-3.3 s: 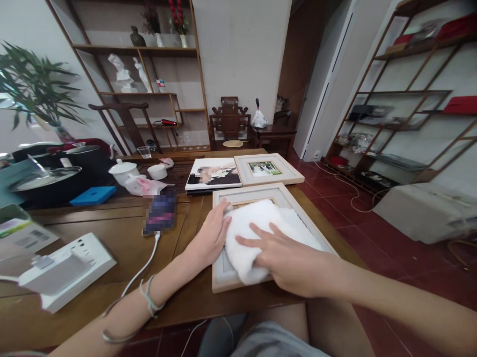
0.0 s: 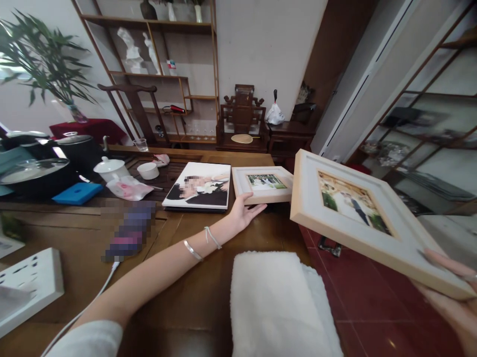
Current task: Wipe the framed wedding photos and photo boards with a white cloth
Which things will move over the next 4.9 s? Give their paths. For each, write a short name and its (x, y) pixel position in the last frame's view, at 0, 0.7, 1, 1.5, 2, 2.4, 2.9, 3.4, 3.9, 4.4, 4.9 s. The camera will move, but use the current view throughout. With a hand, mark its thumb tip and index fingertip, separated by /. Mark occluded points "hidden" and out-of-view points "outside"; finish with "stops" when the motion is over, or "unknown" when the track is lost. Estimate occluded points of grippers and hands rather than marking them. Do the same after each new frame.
white fluffy cloth: (277, 305) (277, 305) (277, 305) (277, 305) (277, 305) (277, 305) outside (270, 345) (273, 341) outside (320, 259)
framed wedding photo with green garden: (266, 182) (269, 222) (236, 282) (226, 274) (217, 268) (212, 265) (203, 267) (193, 262) (194, 262) (198, 264) (219, 265)
left hand: (254, 194)/(253, 193) (223, 240)/(230, 236) (161, 341)/(168, 338) unknown

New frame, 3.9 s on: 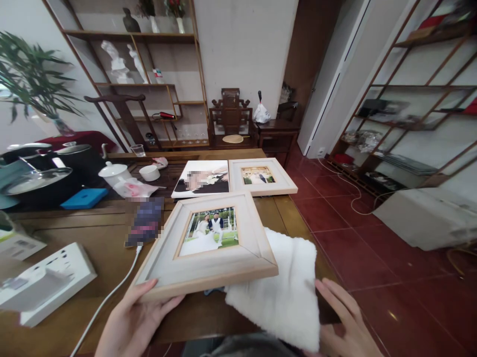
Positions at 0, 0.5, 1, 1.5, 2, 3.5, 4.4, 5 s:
white fluffy cloth: (282, 292) (366, 282) (310, 215) (286, 232) (302, 236) (275, 205) (277, 204) (281, 279)
framed wedding photo with green garden: (210, 231) (214, 232) (230, 233) (233, 236) (246, 239) stops
left hand: (162, 282)/(163, 266) (168, 283)/(158, 282) (192, 284)/(191, 266) (193, 252)/(181, 235) (211, 253)/(221, 232) (217, 243)/(221, 225) stops
right hand: (311, 342)/(315, 333) (379, 287)/(369, 262) (319, 236)/(329, 249) (295, 257)/(286, 264) (313, 264)/(311, 273) (273, 227)/(258, 221) (277, 225)/(259, 218) (286, 326)/(259, 317)

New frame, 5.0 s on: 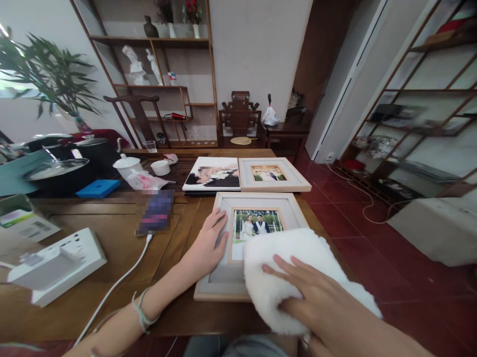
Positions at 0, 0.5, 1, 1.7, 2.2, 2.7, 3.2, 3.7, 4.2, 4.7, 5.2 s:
white fluffy cloth: (298, 276) (275, 203) (277, 253) (282, 270) (269, 211) (258, 245) (329, 253) (308, 201) (344, 267) (277, 208) (265, 198)
right hand: (309, 325)/(277, 314) (275, 225)/(255, 219) (280, 294)/(249, 278) (297, 319)/(263, 318) (264, 234)/(244, 222) (249, 288)/(234, 284) (338, 298)/(315, 301) (307, 223)/(295, 223) (357, 306)/(331, 310) (256, 211)/(249, 212) (264, 209)/(250, 211)

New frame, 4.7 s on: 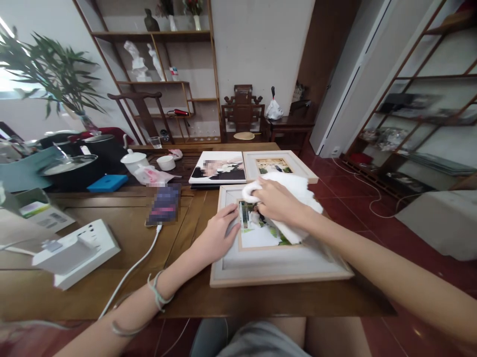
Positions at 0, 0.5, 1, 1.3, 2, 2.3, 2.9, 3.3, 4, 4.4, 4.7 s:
white fluffy cloth: (285, 198) (272, 189) (297, 169) (285, 189) (289, 195) (285, 196) (297, 213) (290, 199) (282, 205) (277, 206) (286, 266)
right hand: (263, 201)/(256, 203) (271, 200)/(256, 202) (300, 190)/(284, 189) (291, 209)/(277, 206) (293, 213)/(272, 204) (291, 215)/(268, 210) (301, 238)/(274, 225) (290, 222)/(269, 214) (280, 226)/(260, 216) (276, 227)/(255, 220) (302, 314)/(261, 302)

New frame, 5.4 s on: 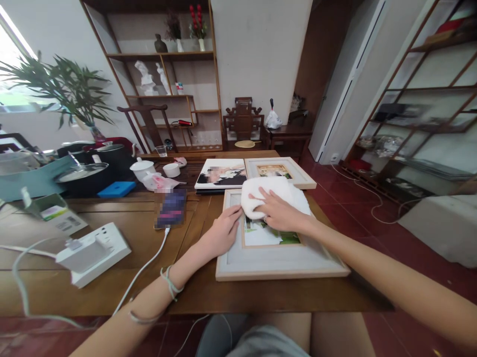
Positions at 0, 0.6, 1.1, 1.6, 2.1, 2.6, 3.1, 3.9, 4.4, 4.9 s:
white fluffy cloth: (273, 198) (277, 225) (261, 204) (292, 239) (320, 223) (247, 194) (298, 193) (298, 212) (294, 213) (293, 223)
left hand: (239, 221)/(246, 212) (240, 222)/(249, 212) (239, 216)/(238, 197) (245, 223)/(244, 217) (245, 226)/(244, 214) (244, 225)/(247, 217) (244, 225)/(244, 215) stops
right hand: (270, 217)/(250, 213) (283, 249)/(256, 242) (252, 225)/(235, 221) (308, 273)/(279, 274) (328, 234)/(320, 228) (253, 204)/(242, 205) (303, 204)/(290, 209) (299, 232)/(277, 220) (298, 235)/(280, 233) (293, 249)/(269, 234)

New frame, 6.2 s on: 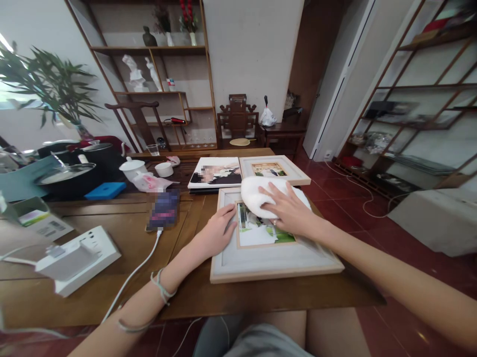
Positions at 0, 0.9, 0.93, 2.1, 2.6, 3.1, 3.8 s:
white fluffy cloth: (273, 197) (280, 228) (281, 221) (278, 202) (272, 228) (282, 220) (255, 220)
left hand: (238, 222)/(240, 210) (235, 222)/(239, 210) (236, 222)/(239, 210) (237, 223)/(241, 211) (236, 222)/(240, 210) (236, 222)/(239, 210) (236, 219)/(228, 195)
right hand: (277, 218)/(259, 207) (294, 259)/(261, 244) (291, 249)/(260, 235) (282, 224)/(257, 214) (286, 253)/(252, 253) (288, 247)/(258, 233) (256, 246)/(239, 241)

